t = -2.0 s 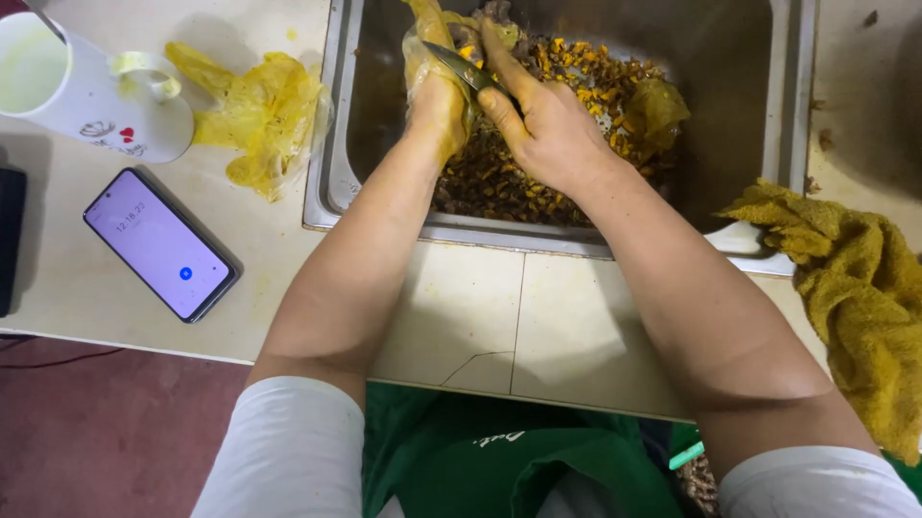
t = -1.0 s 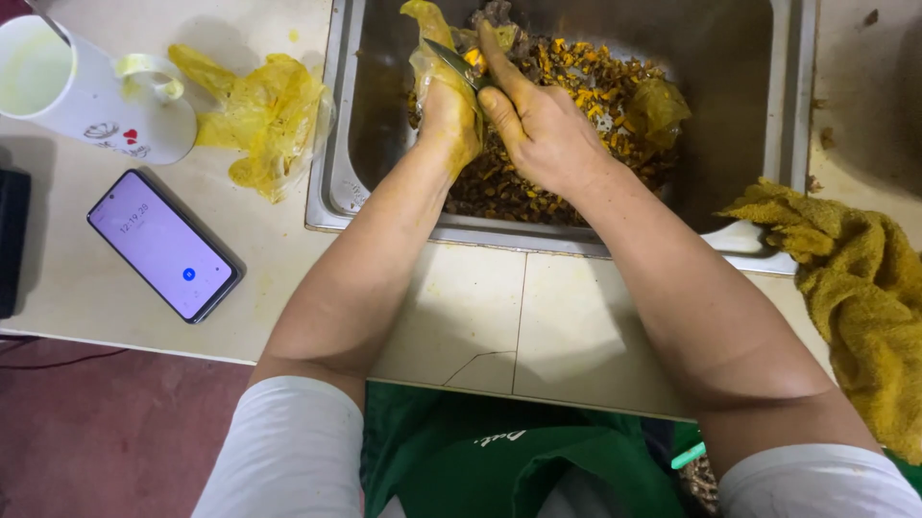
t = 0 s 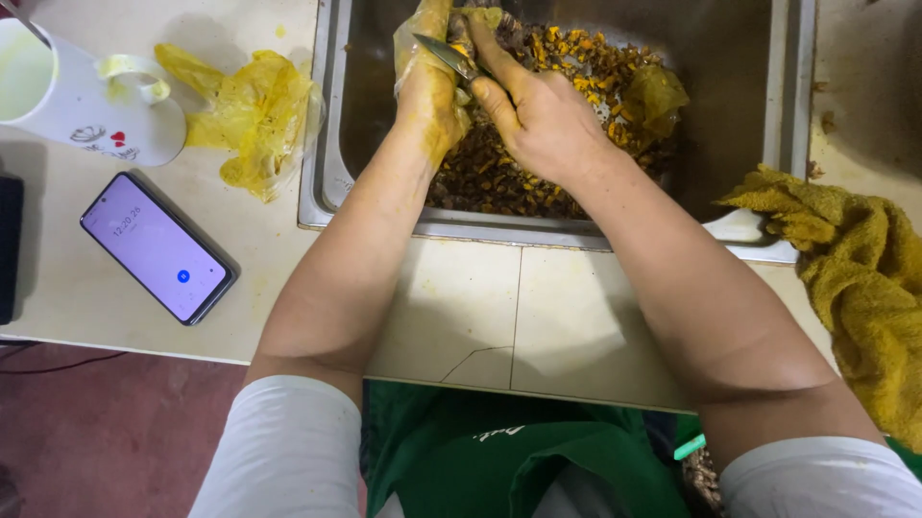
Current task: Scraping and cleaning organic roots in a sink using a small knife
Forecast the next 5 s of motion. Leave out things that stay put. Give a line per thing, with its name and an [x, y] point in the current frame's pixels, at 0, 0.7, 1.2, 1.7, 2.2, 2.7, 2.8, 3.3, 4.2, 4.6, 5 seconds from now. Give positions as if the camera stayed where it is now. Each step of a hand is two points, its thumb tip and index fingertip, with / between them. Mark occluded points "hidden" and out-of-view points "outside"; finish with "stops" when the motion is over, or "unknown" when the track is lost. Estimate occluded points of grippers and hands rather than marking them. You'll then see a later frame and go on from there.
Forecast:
small paring knife: [467, 69] [537, 7] [476, 66] [495, 44] [537, 10] [483, 61] [482, 61] [558, 9] [555, 15] [493, 44] [487, 58]
orange turmeric root piece: [460, 52] [497, 75] [463, 34] [489, 24] [495, 56] [473, 35] [471, 35] [525, 65] [542, 88] [471, 19] [465, 20]
left hand: outside/[467, 0] outside/[500, 56] outside/[454, 22] [478, 44]/[481, 30] [469, 22]/[484, 41] [456, 9]/[475, 29] [450, 0]/[499, 27] [506, 9]/[527, 60] [541, 24]/[551, 77] outside/[483, 25] outside/[467, 33]
right hand: [481, 83]/[477, 17] [543, 17]/[534, 61] [485, 78]/[491, 19] [502, 58]/[517, 7] [547, 21]/[528, 25] [489, 74]/[515, 96] [489, 74]/[516, 96] [564, 10]/[542, 48] [558, 14]/[543, 81] [501, 58]/[506, 72] [495, 70]/[516, 98]

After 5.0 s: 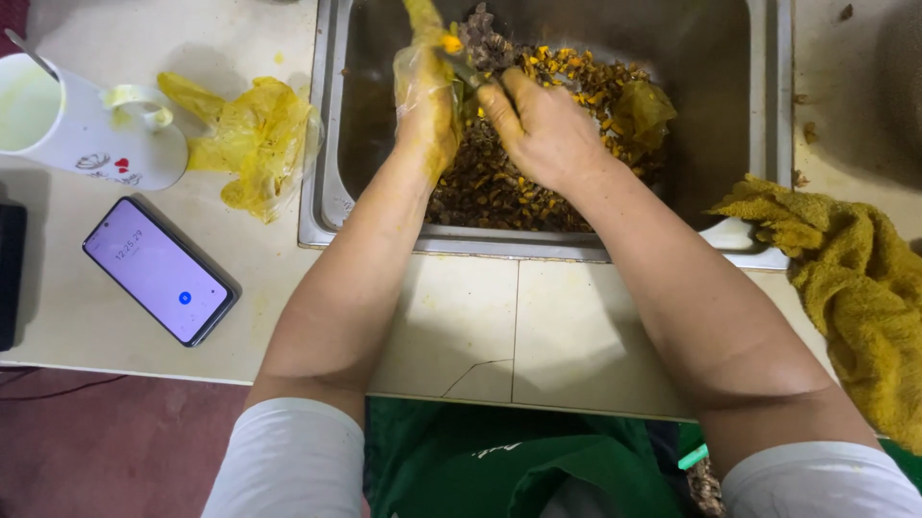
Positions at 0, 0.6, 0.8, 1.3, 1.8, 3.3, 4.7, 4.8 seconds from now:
small paring knife: [474, 81] [484, 69] [480, 73] [468, 85] [468, 81] [470, 80] [525, 67] [514, 47]
orange turmeric root piece: [451, 45] [466, 67] [472, 67] [454, 53] [459, 57] [456, 51] [474, 67] [464, 57]
left hand: [430, 19]/[454, 57] [421, 20]/[466, 79] [436, 28]/[477, 71] [443, 42]/[442, 61] [438, 40]/[463, 56] [449, 33]/[455, 42] [458, 16]/[483, 38] [446, 12]/[462, 5]
right hand: [481, 91]/[503, 117] [493, 75]/[496, 95] [512, 60]/[526, 52] [472, 98]/[498, 111] [477, 94]/[493, 113] [478, 93]/[500, 123] [526, 46]/[533, 122] [526, 51]/[516, 58]

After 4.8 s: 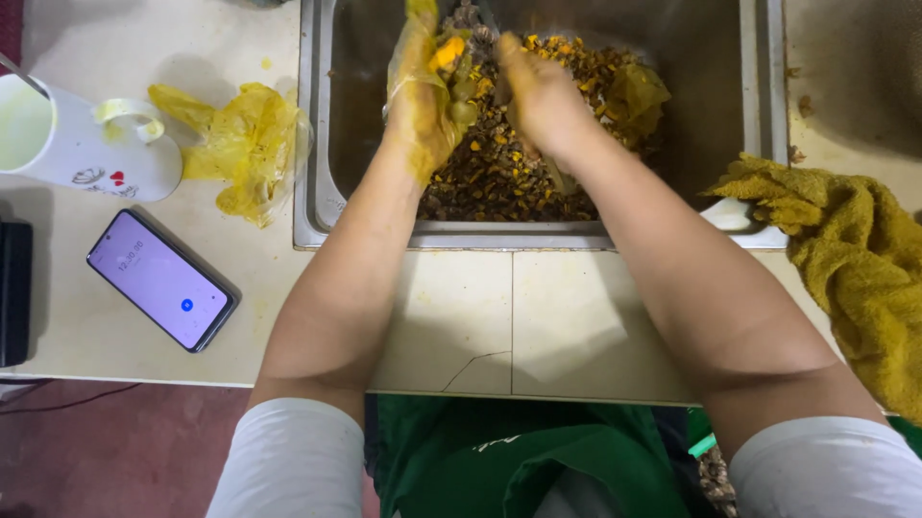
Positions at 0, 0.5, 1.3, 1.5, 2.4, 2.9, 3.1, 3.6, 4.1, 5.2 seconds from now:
small paring knife: [497, 40] [468, 64] [465, 59] [481, 43] [466, 67] [488, 37] [480, 49] [477, 50] [485, 35] [503, 23]
orange turmeric root piece: [448, 53] [456, 40] [470, 50] [476, 67] [465, 52] [480, 61] [469, 57] [473, 36] [471, 43] [448, 10]
left hand: [425, 9]/[444, 1] [462, 25]/[471, 14] [462, 42]/[466, 28] [479, 45]/[482, 19] [448, 20]/[476, 11] [478, 36]/[486, 22] [460, 42]/[482, 15] [475, 53]/[491, 9] [481, 78]/[487, 5] [466, 31]/[452, 15]
right hand: [507, 43]/[501, 51] [472, 74]/[501, 107] [474, 73]/[476, 18] [487, 56]/[482, 21] [474, 73]/[466, 11] [495, 49]/[496, 19] [487, 61]/[479, 60] [487, 62]/[483, 15] [494, 45]/[473, 57] [499, 34]/[540, 15]

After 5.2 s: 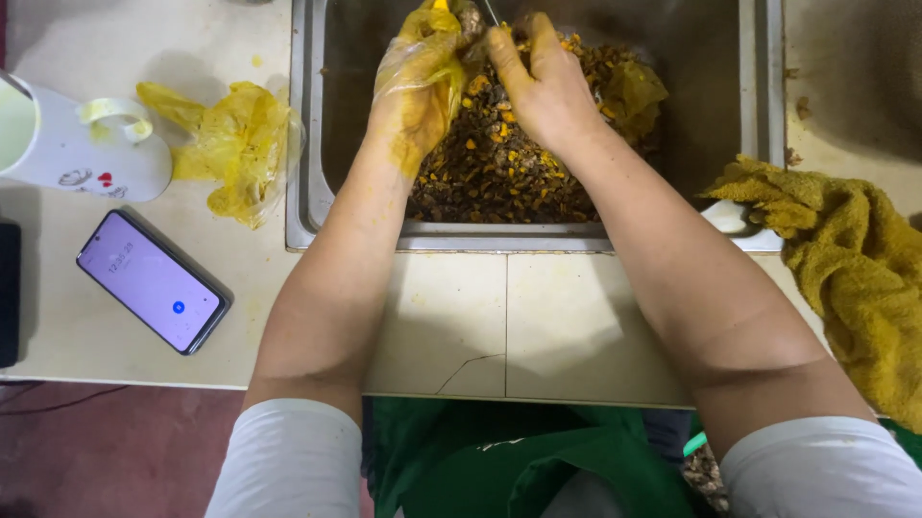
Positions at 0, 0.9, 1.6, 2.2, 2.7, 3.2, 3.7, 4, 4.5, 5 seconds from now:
small paring knife: [497, 22] [482, 51] [466, 74] [480, 71] [464, 79] [461, 79] [475, 134] [466, 78] [459, 86] [474, 127]
orange turmeric root piece: [441, 9] [463, 72] [454, 38] [466, 37] [457, 52] [455, 49] [460, 73] [444, 55] [443, 56] [446, 68]
left hand: [460, 30]/[445, 13] [462, 51]/[481, 25] [407, 1]/outside outside [397, 12]/[451, 10] [375, 9]/[452, 13] [399, 18]/[457, 35] [360, 8]/[447, 1] outside/[427, 41] outside/[422, 60]
right hand: [493, 35]/[535, 13] [483, 64]/[490, 34] [478, 77]/[489, 15] [489, 78]/[522, 118] [469, 86]/[500, 137] [467, 89]/[495, 132] [463, 100]/[475, 173] [474, 87]/[510, 121] [467, 92]/[494, 152] [468, 91]/[490, 171]

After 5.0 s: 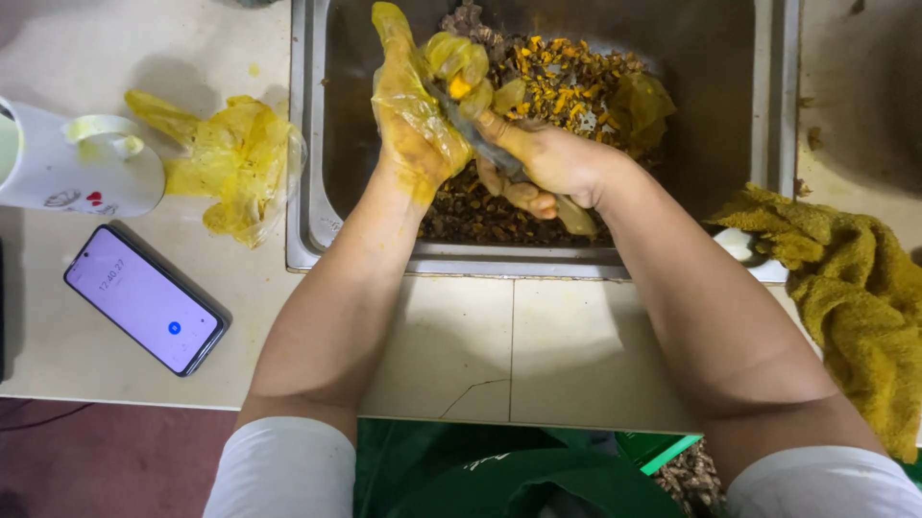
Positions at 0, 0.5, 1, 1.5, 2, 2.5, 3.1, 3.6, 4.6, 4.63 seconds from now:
small paring knife: [484, 147] [468, 137] [473, 96] [479, 142] [471, 132] [479, 127] [481, 162] [490, 64] [462, 85] [462, 84]
orange turmeric root piece: [458, 88] [456, 105] [464, 77] [461, 99] [460, 88] [465, 91] [460, 92] [464, 57] stops
left hand: [371, 14]/[434, 79] [378, 11]/[456, 95] [365, 17]/[484, 7] [367, 18]/[457, 86] [356, 20]/[472, 55] [375, 24]/[443, 15] [363, 21]/[444, 57] [439, 47]/[458, 21] [446, 34]/[466, 17] [447, 36]/[466, 20]
right hand: [480, 111]/[499, 191] [470, 128]/[507, 201] [480, 103]/[520, 156] [474, 116]/[498, 194] [473, 121]/[503, 196] [479, 104]/[501, 184] [463, 124]/[491, 206] [495, 77]/[530, 114] [473, 104]/[466, 40] [473, 104]/[465, 41]

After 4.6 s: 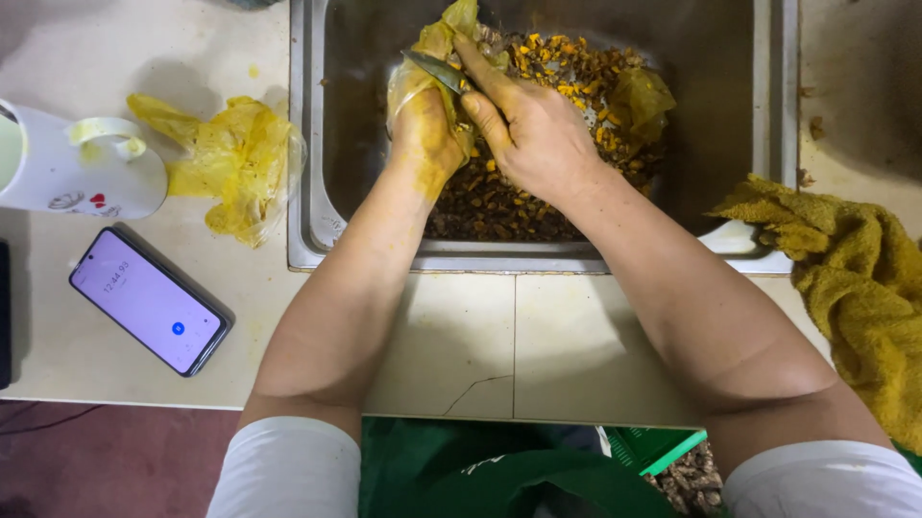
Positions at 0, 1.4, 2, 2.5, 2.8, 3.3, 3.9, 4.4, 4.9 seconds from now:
small paring knife: [457, 82] [497, 53] [543, 73] [564, 57] [500, 57] [451, 109] [450, 94] [459, 81] [446, 97]
orange turmeric root piece: [455, 60] [451, 82] [476, 92] [478, 35] [452, 54] [438, 55] [445, 49] [457, 48] [447, 55]
left hand: [442, 35]/[460, 19] [455, 57]/[460, 0] [466, 56]/[505, 29] [501, 52]/[494, 19] [440, 21]/[455, 37] [408, 17]/[445, 9] [424, 39]/[447, 32] [442, 54]/[445, 40] [425, 19]/[441, 51]
right hand: [468, 102]/[459, 38] [505, 61]/[524, 45] [489, 77]/[496, 63] [520, 33]/[518, 56] [518, 50]/[479, 49] [457, 118]/[460, 52] [460, 109]/[457, 50] [469, 98]/[468, 42] [455, 112]/[463, 40]

